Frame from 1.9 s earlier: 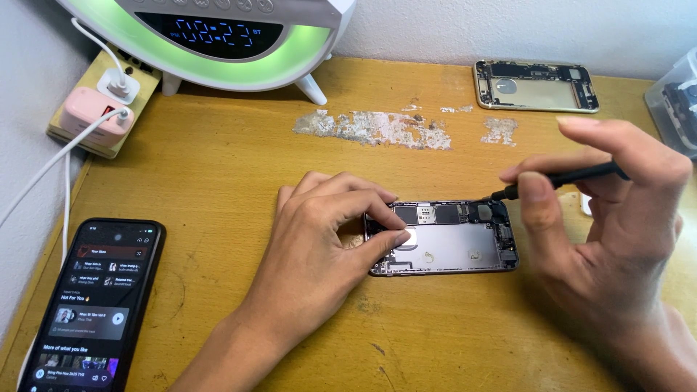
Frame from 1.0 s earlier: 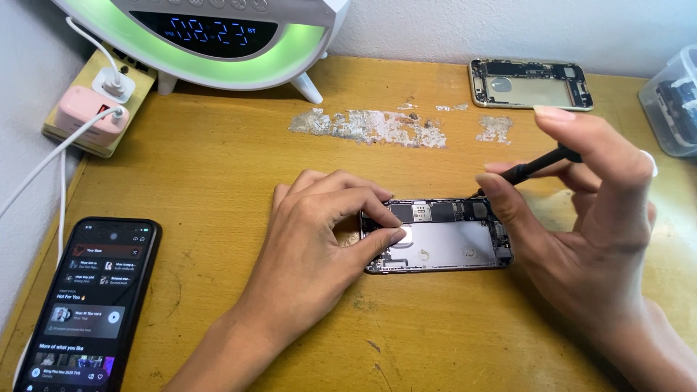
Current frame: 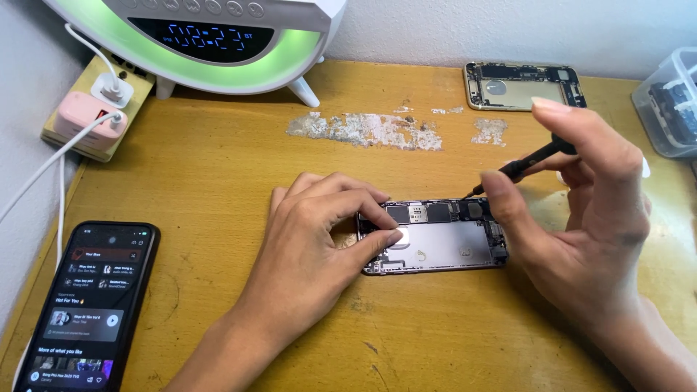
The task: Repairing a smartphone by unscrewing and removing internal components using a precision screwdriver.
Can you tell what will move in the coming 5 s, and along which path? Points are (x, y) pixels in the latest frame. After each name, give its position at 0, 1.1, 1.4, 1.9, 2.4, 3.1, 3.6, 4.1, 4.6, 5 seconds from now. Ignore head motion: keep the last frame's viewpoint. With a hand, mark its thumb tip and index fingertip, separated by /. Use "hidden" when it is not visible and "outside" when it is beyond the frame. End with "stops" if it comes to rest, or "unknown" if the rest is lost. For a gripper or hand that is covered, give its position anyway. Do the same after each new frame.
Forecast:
black precision screwdriver: (525, 164) (512, 237) (505, 236) (498, 234) (563, 186) (549, 190) (547, 186) (520, 172) (490, 158) (479, 157)
left hand: (401, 239)/(393, 233) (410, 244)/(400, 240) (408, 245)/(401, 241) (413, 247)/(406, 236) (407, 247)/(403, 221) (408, 246)/(403, 221) (410, 243)/(405, 221) (352, 157)/(365, 130) (399, 144)/(404, 117) (442, 162)/(438, 129)
right hand: (491, 180)/(554, 116) (458, 229)/(567, 189) (456, 235)/(548, 194) (451, 233)/(544, 187) (519, 172)/(603, 123) (494, 180)/(570, 141) (502, 183)/(573, 134) (480, 173)/(535, 130) (460, 158)/(499, 117) (437, 156)/(477, 118)

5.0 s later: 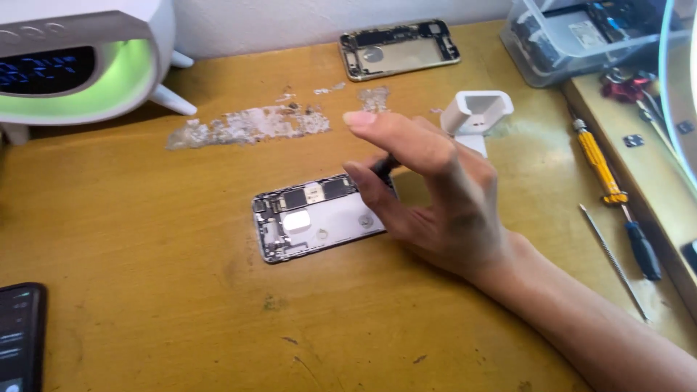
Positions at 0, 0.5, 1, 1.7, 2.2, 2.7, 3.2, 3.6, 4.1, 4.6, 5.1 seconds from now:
black precision screwdriver: (384, 167) (509, 164) (518, 182) (521, 186) (513, 200) (501, 226) (509, 221) (505, 218) (510, 212) stops
left hand: (356, 174)/(349, 142) (465, 263)/(406, 180) (466, 263)/(414, 214) (471, 242)/(426, 207) (470, 240)/(427, 209) (474, 246)/(427, 210) (480, 244)/(425, 213) (476, 240)/(425, 214) (476, 243)/(425, 213) (471, 244)/(426, 210) (480, 242)/(427, 209)
right hand: (351, 168)/(371, 131) (465, 159)/(571, 87) (479, 172)/(548, 124) (484, 173)/(558, 119) (473, 183)/(538, 135) (458, 215)/(504, 193) (497, 227)/(535, 177) (486, 209)/(538, 168) (480, 198)/(536, 157) (468, 201)/(541, 159) (496, 213)/(539, 159)

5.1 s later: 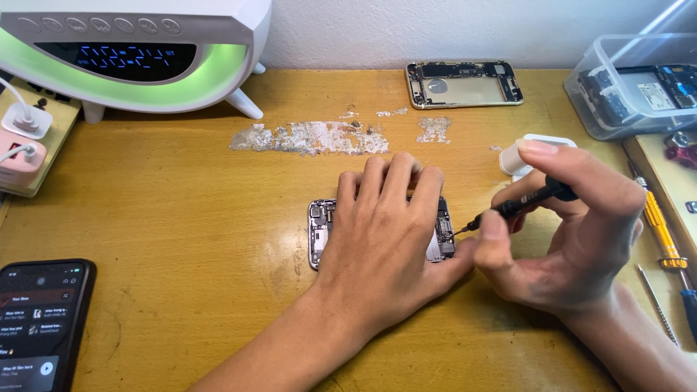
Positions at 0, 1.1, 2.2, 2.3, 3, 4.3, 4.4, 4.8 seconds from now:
black precision screwdriver: (518, 205) (529, 183) (510, 206) (513, 204) (535, 188) (538, 170) (538, 170) (541, 166)
left hand: (482, 237)/(429, 203) (472, 250)/(436, 211) (459, 241)/(440, 228) (457, 243)/(438, 228) (455, 248)/(439, 221) (445, 235)/(437, 229) (444, 232)/(436, 230) (449, 234)/(440, 225)
right hand: (499, 207)/(543, 152) (499, 167)/(549, 119) (466, 194)/(539, 157) (478, 194)/(541, 153) (512, 171)/(564, 120) (510, 153)/(557, 113) (511, 150)/(560, 113) (517, 145)/(571, 113)

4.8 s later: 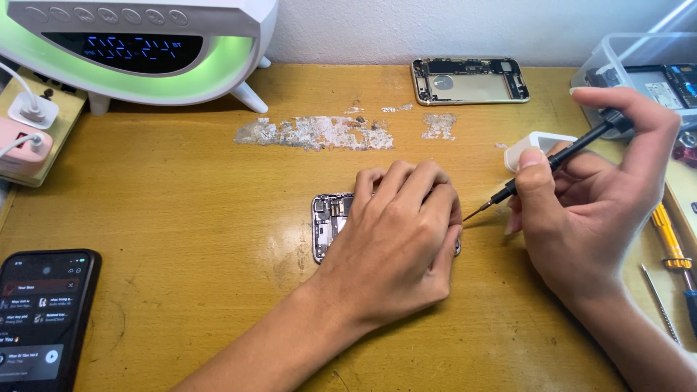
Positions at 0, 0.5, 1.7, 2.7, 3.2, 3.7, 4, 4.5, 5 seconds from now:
black precision screwdriver: (551, 163) (543, 172) (552, 162) (539, 178) (532, 177) (513, 193) (516, 194) (518, 191) (521, 186)
left hand: (455, 231)/(446, 222) (448, 226)/(445, 221) (445, 119)/(438, 118) (429, 189)/(431, 182) (424, 196)/(426, 194) (428, 197)/(426, 197) stops
right hand: (526, 142)/(583, 111) (521, 151)/(568, 114) (521, 146)/(577, 107) (512, 164)/(575, 122) (502, 165)/(564, 122) (476, 191)/(534, 152) (470, 187)/(535, 152) (479, 197)/(544, 147) (488, 180)/(544, 141)

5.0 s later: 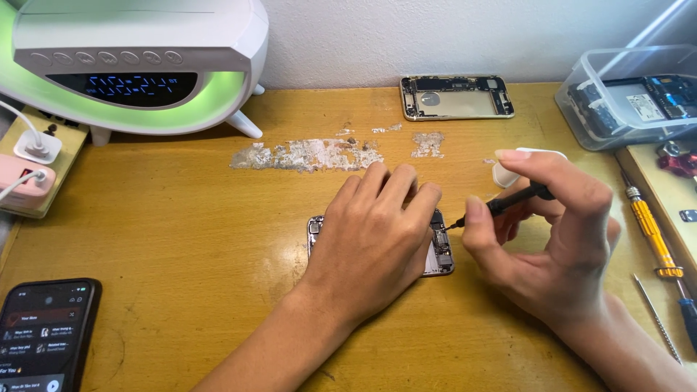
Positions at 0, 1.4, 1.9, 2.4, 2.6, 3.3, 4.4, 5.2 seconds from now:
black precision screwdriver: (503, 204) (528, 178) (532, 191) (515, 206) (511, 218) (512, 211) (508, 220) (493, 228)
left hand: (419, 219)/(416, 212) (451, 218)/(431, 204) (437, 210)/(423, 208) (426, 199)/(422, 202) (415, 214)/(419, 204) (424, 212)/(415, 214) (420, 152)/(414, 156) (417, 194)/(430, 180)
right hand: (472, 198)/(522, 160) (493, 165)/(572, 128) (505, 178)/(556, 136) (477, 197)/(534, 153) (472, 204)/(529, 167) (477, 195)/(532, 158) (468, 202)/(525, 176) (450, 224)/(511, 191)

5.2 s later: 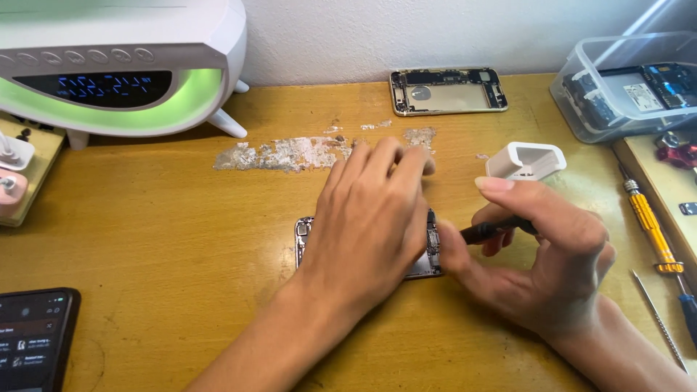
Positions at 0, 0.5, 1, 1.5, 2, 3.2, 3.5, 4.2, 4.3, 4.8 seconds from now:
black precision screwdriver: (488, 230) (495, 223) (495, 230) (502, 217) (528, 183) (543, 157) (539, 160) (538, 162) (536, 160) (527, 175)
left hand: (409, 195)/(422, 179) (405, 217)/(418, 205) (412, 216)/(418, 207) (411, 214)/(417, 208) (413, 208)/(421, 205) (436, 156)/(422, 155) (438, 154)/(419, 153) (444, 148)/(415, 151) (436, 121)/(407, 144) (426, 209)/(401, 210)
right hand: (443, 226)/(506, 190) (488, 227)/(510, 178) (454, 219)/(487, 194) (487, 226)/(521, 171) (505, 170)/(563, 127) (517, 141)/(586, 110) (511, 145)/(581, 111) (510, 146)/(579, 112) (509, 144)/(577, 112) (497, 163)/(563, 127)

